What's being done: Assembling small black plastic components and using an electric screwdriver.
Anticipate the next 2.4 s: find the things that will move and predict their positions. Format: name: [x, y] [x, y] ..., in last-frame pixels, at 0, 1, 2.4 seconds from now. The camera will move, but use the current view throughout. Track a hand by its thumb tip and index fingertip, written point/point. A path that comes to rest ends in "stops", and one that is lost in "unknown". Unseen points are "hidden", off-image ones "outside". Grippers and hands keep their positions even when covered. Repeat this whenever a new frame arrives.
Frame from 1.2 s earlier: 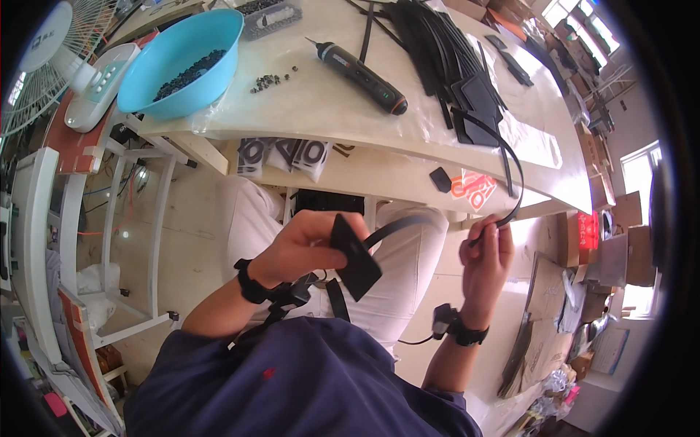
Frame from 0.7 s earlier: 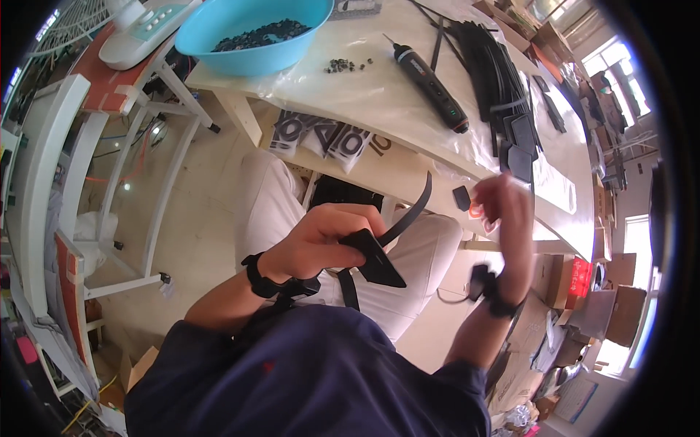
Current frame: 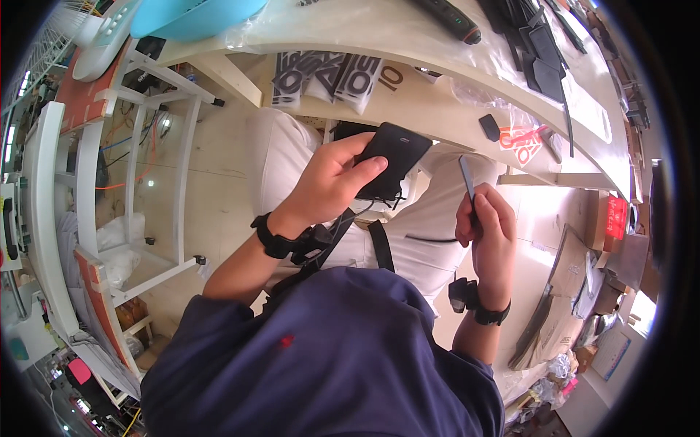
flexible black plastic strip: [474, 213] [408, 197] [404, 199]
left hand: [384, 163]/[399, 151] [378, 168]/[389, 139] [374, 180]/[401, 152]
right hand: [480, 192]/[464, 210] [412, 192]/[404, 213] [441, 165]/[416, 161]

